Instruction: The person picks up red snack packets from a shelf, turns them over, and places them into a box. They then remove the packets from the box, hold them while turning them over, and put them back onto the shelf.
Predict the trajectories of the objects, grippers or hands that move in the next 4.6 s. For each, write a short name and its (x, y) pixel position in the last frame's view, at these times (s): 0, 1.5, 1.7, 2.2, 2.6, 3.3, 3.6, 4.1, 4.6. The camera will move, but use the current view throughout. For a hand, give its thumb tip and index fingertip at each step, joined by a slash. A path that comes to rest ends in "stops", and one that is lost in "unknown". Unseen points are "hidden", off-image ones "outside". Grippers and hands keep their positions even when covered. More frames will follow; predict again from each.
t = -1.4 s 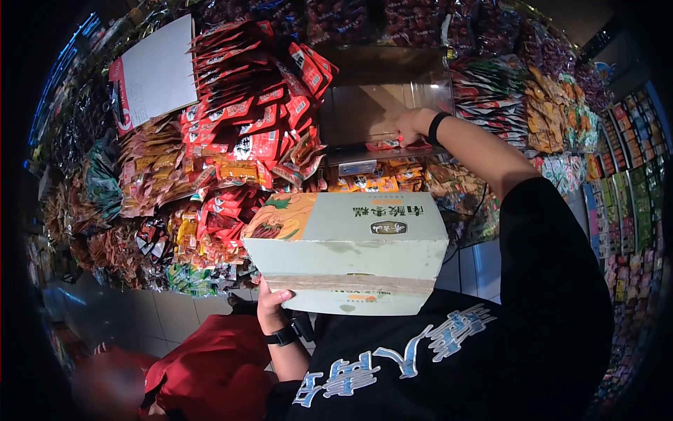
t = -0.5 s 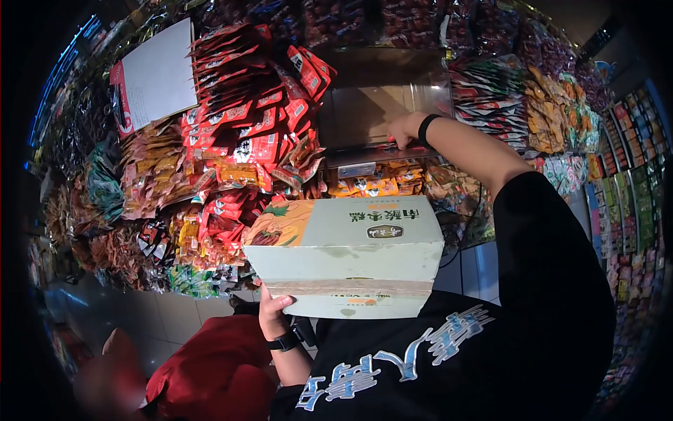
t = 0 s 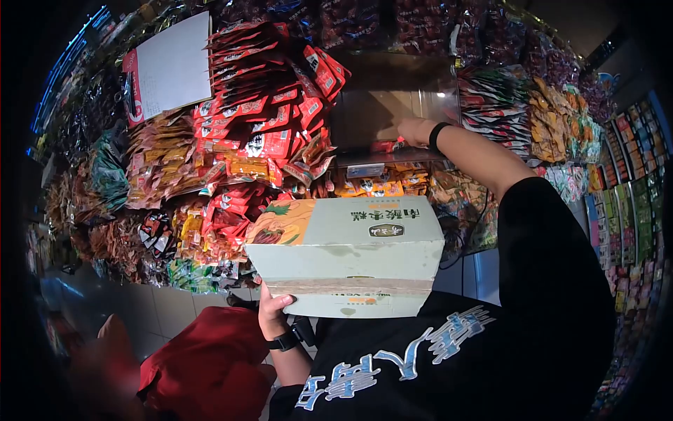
pale green cardboard box: (346, 255) (406, 108) (407, 103) (387, 117) stops
bunch of red snack packets: (391, 143) (536, 168) (536, 183) (518, 195) (504, 195) (438, 233) (413, 235) (396, 215) (359, 220)
left hand: (287, 298)/(281, 266) (396, 135)/(364, 126) (398, 119)/(377, 115) (364, 128)/(343, 117) (399, 147)/(376, 141) (444, 232)/(438, 218) (412, 233)/(409, 221) (380, 222)/(389, 205) (322, 226)/(359, 206)
right hand: (412, 141)/(409, 138) (538, 176)/(533, 166) (539, 191)/(536, 181) (521, 206)/(519, 193) (508, 209)/(503, 197) (451, 241)/(437, 234) (434, 244)/(421, 235) (420, 213)/(418, 193) (379, 226)/(366, 206)

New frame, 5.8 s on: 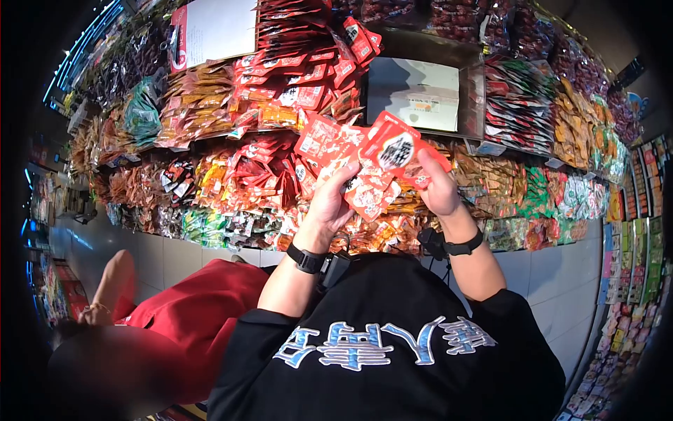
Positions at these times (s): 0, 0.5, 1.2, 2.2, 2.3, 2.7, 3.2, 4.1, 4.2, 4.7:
bunch of red snack packets: (372, 158) (350, 162) (360, 166) (372, 172) (376, 174) (417, 170) (414, 167) (408, 170) (414, 171) (421, 174)
left hand: (355, 164)/(367, 152) (365, 175)/(361, 154) unknown
right hand: (423, 152)/(397, 142) (382, 181)/(382, 135) (391, 168)/(381, 159) (394, 152)/(389, 139) (431, 148)/(397, 143) (445, 156)/(402, 133) (410, 169)/(393, 140) (427, 169)/(395, 144) (444, 162)/(400, 138) (452, 160)/(420, 121)

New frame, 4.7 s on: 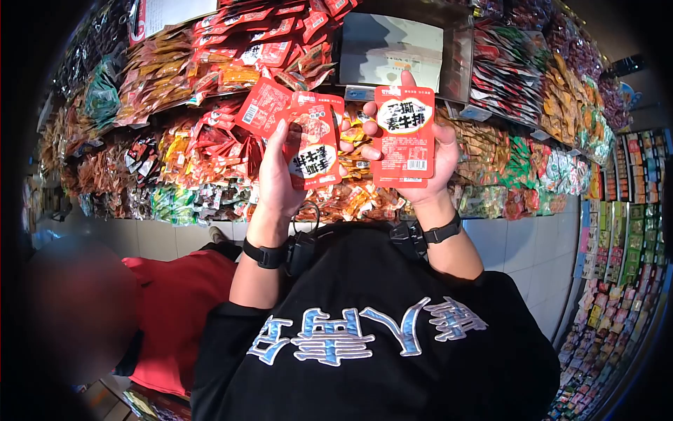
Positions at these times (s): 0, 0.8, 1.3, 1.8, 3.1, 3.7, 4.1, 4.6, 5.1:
bunch of red snack packets: (403, 136) (326, 142) (313, 144) (352, 121) (372, 132) (398, 138) (418, 159) (425, 161) (421, 181)
left hand: (282, 120)/(324, 111) (315, 135)/(322, 120) (313, 136)/(321, 131) (327, 143)/(330, 126) (292, 134)/(316, 123) (288, 161)/(312, 135) (323, 208)/(336, 171) (329, 204)/(322, 184) (317, 188)/(316, 181)
right hand: (442, 121)/(403, 76) (366, 151)/(355, 115) (344, 182)/(319, 177) (378, 97)/(379, 61) (354, 127)/(374, 87) (414, 134)/(395, 79) (445, 164)/(419, 88) (453, 172)/(433, 97) (437, 185)/(423, 109)

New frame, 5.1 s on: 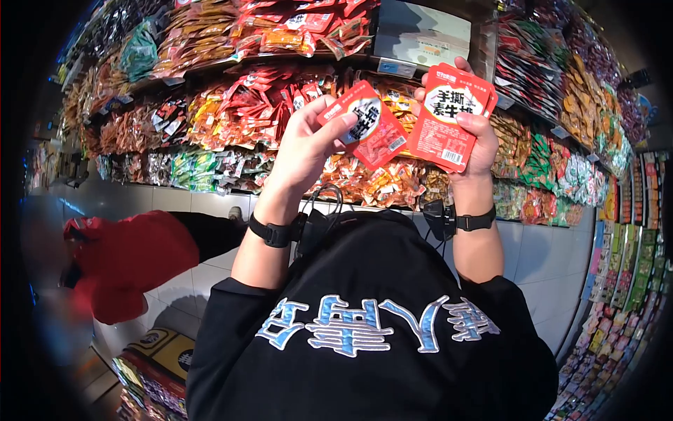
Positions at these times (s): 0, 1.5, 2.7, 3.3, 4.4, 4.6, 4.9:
bunch of red snack packets: (450, 116) (403, 124) (372, 114) (384, 103) (442, 55) (405, 34) (391, 48)
left hand: (354, 113)/(353, 111) (360, 89)/(380, 88) (350, 88)/(368, 82) (370, 88)/(384, 82) (439, 93)/(423, 72) (410, 97)/(405, 88) (374, 100)/(377, 98)
right hand: (465, 118)/(451, 60) (436, 117)/(423, 69) (385, 93)/(378, 71) (399, 96)/(402, 64) (451, 70)/(452, 47) (420, 45)/(417, 24) (400, 56)/(395, 39)

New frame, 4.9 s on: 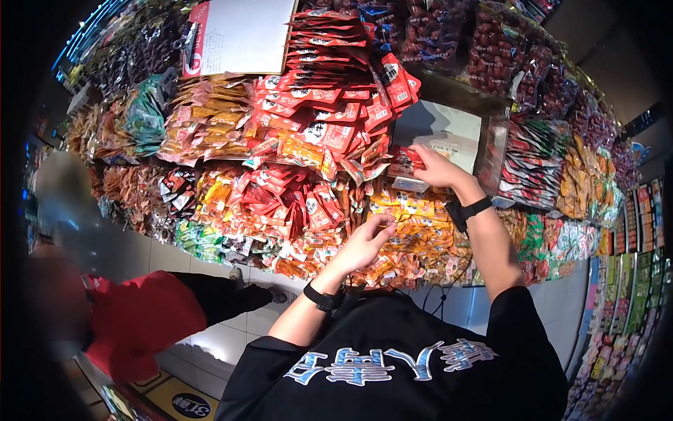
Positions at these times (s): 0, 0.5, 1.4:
left hand: (391, 230)/(392, 223) (405, 237)/(403, 228) (390, 269)/(384, 260)

